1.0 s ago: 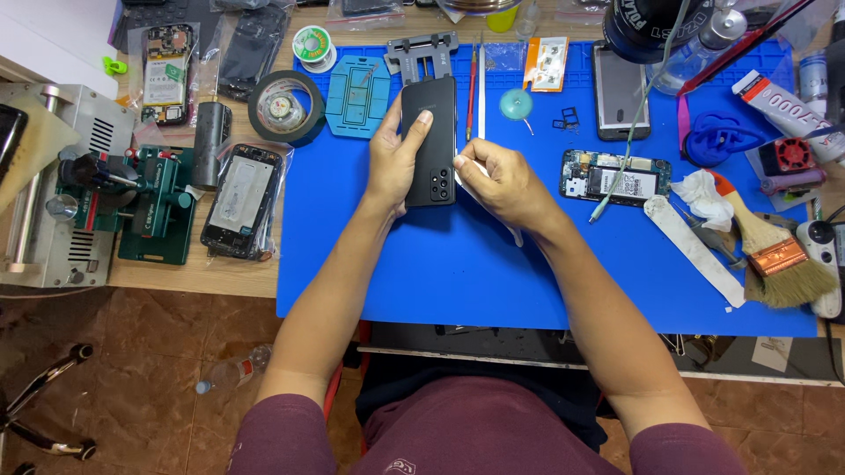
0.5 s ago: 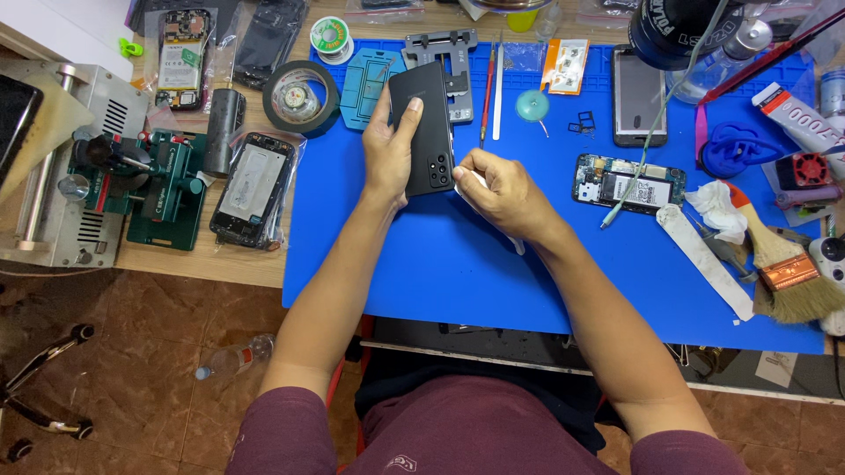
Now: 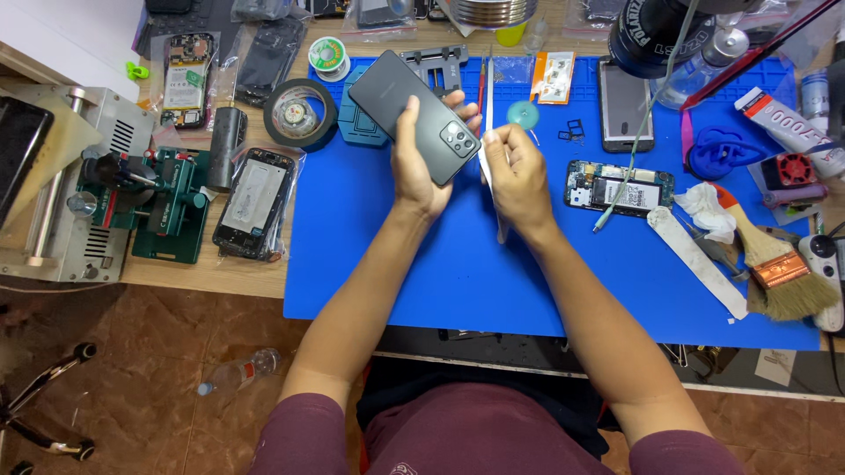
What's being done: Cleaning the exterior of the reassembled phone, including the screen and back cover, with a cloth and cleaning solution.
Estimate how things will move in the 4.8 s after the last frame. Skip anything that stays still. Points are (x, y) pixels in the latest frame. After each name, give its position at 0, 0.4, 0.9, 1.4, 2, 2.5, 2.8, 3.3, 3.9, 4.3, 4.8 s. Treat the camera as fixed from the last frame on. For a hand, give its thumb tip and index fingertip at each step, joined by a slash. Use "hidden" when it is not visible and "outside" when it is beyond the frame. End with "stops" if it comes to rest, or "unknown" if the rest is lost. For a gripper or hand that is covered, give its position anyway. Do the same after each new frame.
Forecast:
black smartphone: (413, 116) (439, 102) (419, 101) (412, 102) (438, 96) (443, 130) (453, 133) (472, 135) (438, 108) (418, 109) (419, 111)
white cleaning cloth: (490, 182) (505, 176) (475, 196) (476, 197) (516, 173) (524, 170) (528, 167) (491, 181) (506, 165) (476, 191) (481, 185)
left hand: (413, 105)/(455, 98) (443, 95)/(484, 88) (416, 94)/(441, 76) (420, 97)/(433, 73) (395, 84)/(419, 40) (402, 109)/(446, 111) (437, 139)/(451, 125) (459, 149)/(463, 132) (431, 137)/(435, 95) (444, 150)/(429, 102) (447, 155)/(413, 89)
right hand: (492, 140)/(481, 157) (521, 129)/(508, 148) (477, 152)/(473, 169) (477, 152)/(474, 172) (510, 130)/(506, 149) (514, 125)/(508, 139) (518, 126)/(513, 141) (491, 137)/(483, 151) (468, 161)/(475, 139) (456, 175)/(447, 171) (456, 186)/(454, 164)

